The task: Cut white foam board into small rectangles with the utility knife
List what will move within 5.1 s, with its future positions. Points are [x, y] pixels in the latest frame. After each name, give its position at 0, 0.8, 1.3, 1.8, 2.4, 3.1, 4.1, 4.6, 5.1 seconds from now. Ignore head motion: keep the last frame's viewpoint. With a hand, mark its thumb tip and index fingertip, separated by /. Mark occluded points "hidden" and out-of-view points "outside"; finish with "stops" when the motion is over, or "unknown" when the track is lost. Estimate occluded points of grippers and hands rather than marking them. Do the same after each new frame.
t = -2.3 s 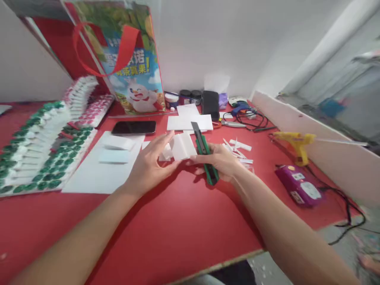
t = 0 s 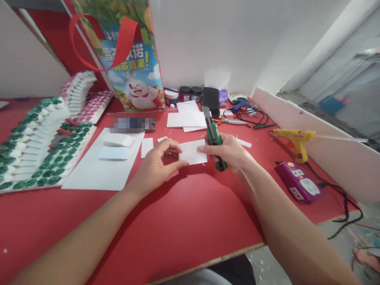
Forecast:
green utility knife: [214, 139] [210, 145] [211, 148] [212, 150] [216, 147] [210, 152] stops
small white foam rectangle: [197, 151] [188, 149] [196, 153] [196, 155] [199, 158] [198, 160] stops
small white foam rectangle: [185, 154] [177, 148] [186, 161] [187, 161] [192, 163] hidden hidden hidden hidden
left hand: [189, 161]/[181, 153] [191, 155]/[184, 143] [200, 172]/[191, 140] [197, 166]/[192, 143] [200, 171]/[194, 153] [200, 170]/[194, 155] [200, 171]/[192, 160] [193, 168]/[193, 160] [192, 165]/[193, 159]
right hand: [197, 150]/[206, 145] [194, 149]/[199, 151] [196, 155]/[204, 155] [196, 157]/[205, 154] [206, 160]/[211, 153] [203, 170]/[203, 154] [201, 168]/[204, 160] [202, 171]/[196, 153] [199, 170]/[196, 160]

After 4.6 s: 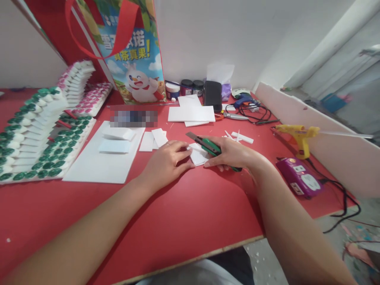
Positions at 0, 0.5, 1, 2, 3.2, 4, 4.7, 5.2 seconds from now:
left hand: [195, 162]/[195, 154] [194, 160]/[195, 154] [194, 160]/[195, 155] [195, 163]/[195, 156] [192, 163]/[195, 154] [180, 151]/[189, 149] [184, 153]/[190, 154] [190, 156]/[188, 155]

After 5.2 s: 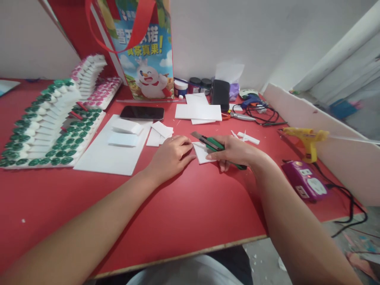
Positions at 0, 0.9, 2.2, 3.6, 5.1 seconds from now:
green utility knife: [217, 146] [216, 147] [215, 147] [215, 147] [211, 138]
small white foam rectangle: [203, 153] [202, 152] [202, 152] [202, 154] [197, 141]
left hand: [196, 153]/[194, 152] [196, 154]/[196, 150] [195, 154]/[194, 146] [198, 160]/[204, 156] [194, 148]/[197, 145]
right hand: [206, 159]/[206, 152] [204, 162]/[203, 154] [203, 160]/[204, 153] [204, 160]/[203, 154] [214, 144]/[206, 139]

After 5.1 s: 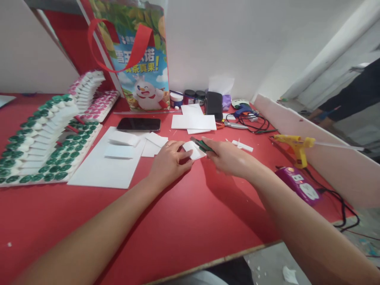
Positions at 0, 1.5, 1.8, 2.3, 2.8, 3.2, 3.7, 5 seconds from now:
green utility knife: [206, 147] [210, 159] [212, 164] [216, 170] [228, 144] [221, 143] [218, 144] [204, 155]
small white foam rectangle: [193, 150] [193, 151] [193, 151] [194, 151] [199, 147] [201, 146] [201, 154] [194, 157]
small white foam rectangle: [201, 154] [198, 153] [200, 152] [201, 152] [208, 148] [208, 147] [206, 159] [198, 161]
left hand: [190, 158]/[193, 155] [191, 159]/[192, 154] [191, 159]/[192, 154] [191, 159]/[193, 154] [193, 159]/[195, 133] [193, 159]/[196, 132] [192, 165]/[201, 151] [192, 165]/[195, 151]
right hand: [209, 153]/[201, 148] [219, 168]/[213, 169] [225, 176]/[215, 168] [231, 184]/[216, 163] [217, 129]/[222, 143] [210, 140]/[213, 144] [203, 148]/[213, 150] [213, 166]/[206, 167]

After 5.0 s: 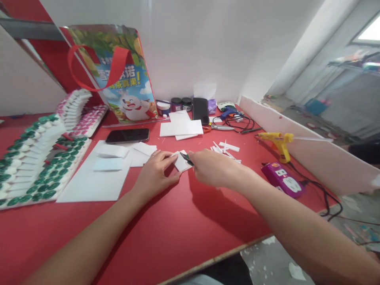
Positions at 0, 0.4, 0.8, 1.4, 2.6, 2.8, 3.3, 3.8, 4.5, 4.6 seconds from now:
green utility knife: [189, 159] [199, 173] [210, 146] [225, 133] [186, 146] [189, 141] [201, 137] [218, 130] [240, 123] [239, 122]
small white foam rectangle: [181, 162] [180, 161] [174, 153] [146, 135] [174, 152] [176, 152] [188, 144] [203, 135] [225, 123] [224, 124]
small white foam rectangle: [185, 165] [186, 161] [176, 156] [147, 138] [171, 155] [172, 157] [141, 154] [150, 154] stops
left hand: [179, 169]/[181, 156] [180, 169]/[181, 155] [174, 163]/[171, 142] [148, 143]/[134, 122] [169, 162]/[172, 137] [169, 164]/[175, 140] [140, 163]/[148, 142] [145, 162]/[161, 145] [170, 138]/[178, 117] [170, 139]/[179, 119]
right hand: [198, 169]/[192, 171] [212, 184]/[200, 175] [208, 158]/[214, 156] [217, 141]/[225, 141] [171, 156]/[182, 156] [177, 153]/[185, 148] [190, 144]/[197, 140] [205, 132]/[214, 131] [229, 119]/[235, 123] [228, 120]/[234, 124]

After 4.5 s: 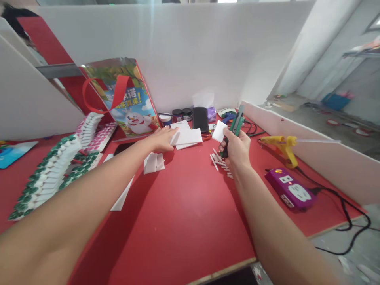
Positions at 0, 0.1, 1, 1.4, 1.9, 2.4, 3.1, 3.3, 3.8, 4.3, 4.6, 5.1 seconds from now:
green utility knife: [234, 130] [233, 130] [233, 132] [234, 129] [194, 159] [184, 162] [184, 165] [185, 165] [183, 165] [181, 164] [180, 165] [178, 170]
small white foam rectangle: [219, 131] [219, 132] [218, 132] [219, 131] [185, 172] [180, 179] [180, 178] [180, 177] [178, 179] [176, 178] stops
long white foam board strip: [184, 138] [184, 138] [190, 188] [202, 173] [197, 171] stops
left hand: [170, 148]/[178, 128] [171, 149]/[179, 129] [176, 206]/[180, 183] [190, 189]/[189, 176] [180, 191]/[172, 165] [179, 189]/[178, 173] [179, 187]/[178, 173] [179, 186]/[177, 169] [173, 190]/[175, 168] [173, 188]/[174, 167] [172, 188]/[173, 165] [172, 187]/[171, 169]
right hand: [222, 127]/[230, 131] [222, 128]/[228, 131] [221, 130]/[227, 131] [221, 128]/[228, 130] [188, 167]/[193, 165] [182, 174]/[185, 170] [182, 179]/[186, 173] [183, 179]/[187, 173] [181, 179]/[184, 174] [177, 180]/[182, 175] [178, 181]/[180, 177] [175, 188]/[176, 178]

